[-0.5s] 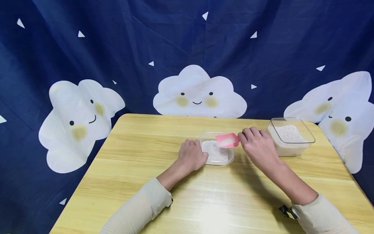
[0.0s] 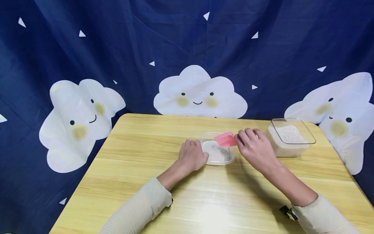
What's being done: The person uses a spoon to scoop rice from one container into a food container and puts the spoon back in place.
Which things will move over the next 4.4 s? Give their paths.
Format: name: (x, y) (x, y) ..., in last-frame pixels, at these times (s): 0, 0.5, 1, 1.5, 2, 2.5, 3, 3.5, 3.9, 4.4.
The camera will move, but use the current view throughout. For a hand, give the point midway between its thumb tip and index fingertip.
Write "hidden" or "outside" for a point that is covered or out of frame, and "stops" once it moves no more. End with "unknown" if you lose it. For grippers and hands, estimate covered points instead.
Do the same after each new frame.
pink plastic scoop: (227, 140) (230, 138) (241, 132) (255, 125) (271, 121) (283, 121) (294, 124) (294, 128) (293, 132) (289, 134)
right hand: (240, 136) (244, 134) (260, 128) (272, 126) (288, 125) (301, 128) (311, 131) (312, 132) (310, 133) (304, 133)

